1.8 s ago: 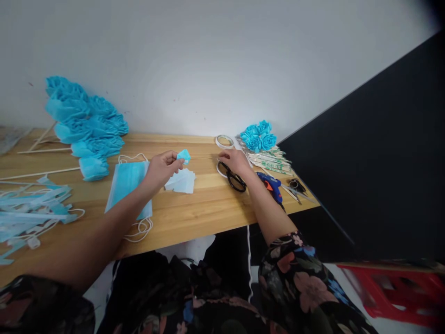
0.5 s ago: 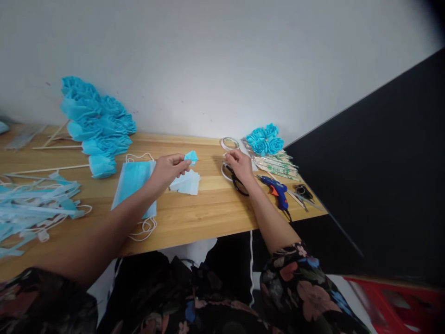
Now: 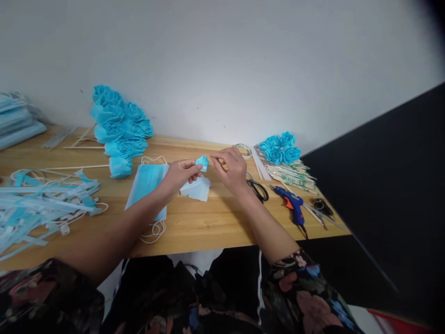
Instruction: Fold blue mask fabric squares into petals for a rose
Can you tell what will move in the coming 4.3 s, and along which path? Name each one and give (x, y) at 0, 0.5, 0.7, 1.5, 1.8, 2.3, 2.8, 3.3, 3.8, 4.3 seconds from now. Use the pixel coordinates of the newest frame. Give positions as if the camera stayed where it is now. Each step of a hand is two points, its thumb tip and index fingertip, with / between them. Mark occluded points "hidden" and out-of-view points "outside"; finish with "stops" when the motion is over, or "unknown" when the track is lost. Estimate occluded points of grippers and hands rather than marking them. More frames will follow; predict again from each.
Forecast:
right hand: (214, 157)/(210, 160) (213, 163)/(208, 164) (213, 163)/(208, 164) (211, 164)/(206, 165) (209, 167)/(203, 165) (211, 162)/(210, 150) (209, 164)/(208, 152) stops

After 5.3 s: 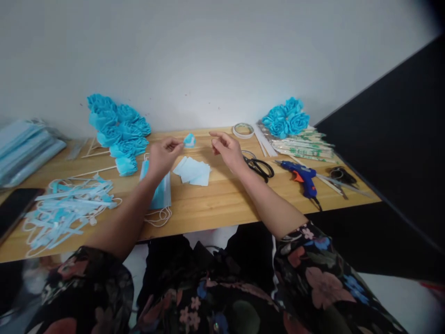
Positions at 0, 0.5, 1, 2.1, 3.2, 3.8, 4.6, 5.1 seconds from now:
folded blue fabric petal: (189, 140) (169, 122) (201, 145) (175, 145) (176, 147) (174, 152) (170, 151) (168, 150)
blue mask fabric square: (200, 173) (200, 173) (200, 173) (200, 173) (200, 173) (196, 169) (192, 156) (195, 151)
left hand: (183, 146)/(183, 147) (163, 129)/(162, 133) (198, 143)/(195, 149) (171, 146)/(172, 149) (171, 152)/(177, 149) (174, 148)/(173, 149) (181, 136)/(194, 148) (194, 155)/(193, 155)
right hand: (209, 139)/(207, 136) (208, 143)/(204, 142) (199, 152)/(206, 159) (205, 147)/(201, 151) (203, 174)/(192, 173) (202, 159)/(197, 159) (202, 153)/(202, 156) (205, 146)/(206, 151)

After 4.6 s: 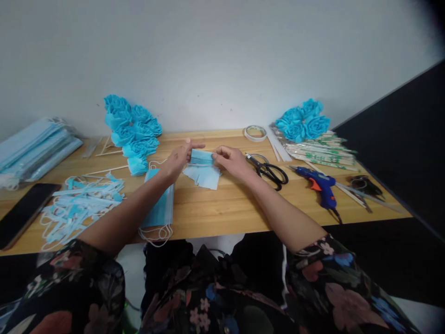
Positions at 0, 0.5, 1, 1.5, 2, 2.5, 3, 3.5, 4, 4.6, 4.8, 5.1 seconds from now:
blue mask fabric square: (202, 159) (206, 153) (212, 146) (198, 152) (201, 154) (202, 155) (202, 154) (205, 155) (205, 154) (207, 158) (207, 155) (206, 154)
left hand: (192, 138)/(204, 150) (204, 158)/(203, 157) (198, 151)/(198, 145) (200, 154)/(201, 149) (202, 156)/(204, 149) (204, 156)/(204, 148) (202, 152)/(204, 151) (205, 158)/(203, 147) (205, 157)/(203, 147) (202, 157)/(201, 143) (205, 156)/(203, 144) (206, 155)/(204, 159)
right hand: (212, 155)/(212, 159) (216, 148)/(217, 153) (216, 151)/(221, 153) (214, 153)/(207, 146) (214, 158)/(210, 152) (212, 157)/(211, 157) (211, 155)/(215, 158) (211, 157)/(215, 159) (210, 156)/(209, 144) (209, 161)/(205, 154) (209, 161)/(206, 152) (209, 160)/(206, 151)

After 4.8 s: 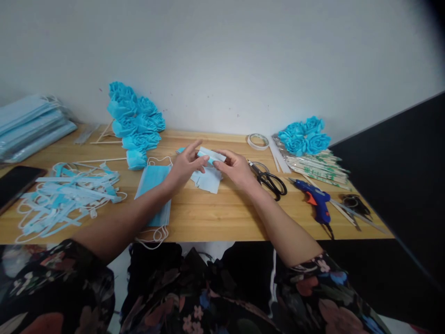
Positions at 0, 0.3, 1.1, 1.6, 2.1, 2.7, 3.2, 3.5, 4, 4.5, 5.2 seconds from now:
blue mask fabric square: (211, 157) (211, 156) (208, 155) (204, 154) (205, 154) (206, 156) (207, 156) (207, 155) (213, 157) (215, 163) (214, 166)
left hand: (210, 158)/(208, 145) (211, 157)/(208, 161) (209, 156)/(207, 161) (205, 153)/(202, 160) (208, 156)/(203, 162) (211, 160)/(205, 169) (211, 163)/(209, 169) (210, 160)/(206, 167) (211, 159)/(207, 165) (210, 167)/(207, 176) (213, 161)/(207, 172)
right hand: (213, 163)/(210, 154) (213, 163)/(210, 152) (214, 160)/(211, 150) (215, 164)/(204, 162) (214, 163)/(207, 162) (215, 162)/(215, 160) (215, 161)/(211, 151) (212, 164)/(208, 154) (211, 165)/(213, 157) (212, 162)/(214, 156) (220, 164)/(214, 162)

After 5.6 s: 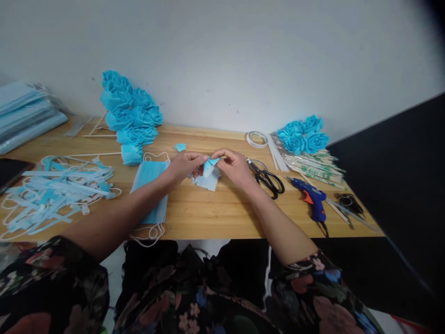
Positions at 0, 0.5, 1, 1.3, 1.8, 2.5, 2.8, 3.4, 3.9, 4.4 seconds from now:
blue mask fabric square: (211, 165) (211, 162) (214, 157) (209, 151) (210, 151) (213, 153) (214, 153) (212, 157) stops
right hand: (218, 162)/(211, 161) (210, 159)/(214, 164) (219, 149)/(218, 155) (212, 156)/(215, 153) (214, 157)/(216, 159) (211, 157)/(213, 160) (215, 152)/(218, 161) (217, 152)/(221, 165) (218, 149)/(219, 163) (212, 157)/(215, 164)

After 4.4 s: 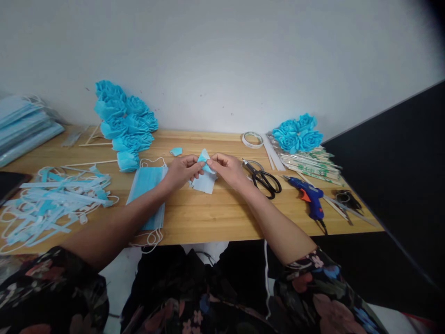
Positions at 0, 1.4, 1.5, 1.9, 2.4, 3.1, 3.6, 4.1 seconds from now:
left hand: (208, 164)/(202, 170) (208, 164)/(198, 170) (208, 163)/(198, 170) (209, 164)/(202, 170) (208, 164)/(200, 170) (209, 169)/(201, 176) (208, 166)/(200, 175) (206, 172)/(200, 179)
right hand: (208, 160)/(211, 167) (205, 164)/(206, 153) (205, 164)/(205, 150) (205, 166)/(203, 153) (203, 167)/(201, 156) (206, 164)/(206, 163) (211, 161)/(203, 162) (206, 166)/(205, 166)

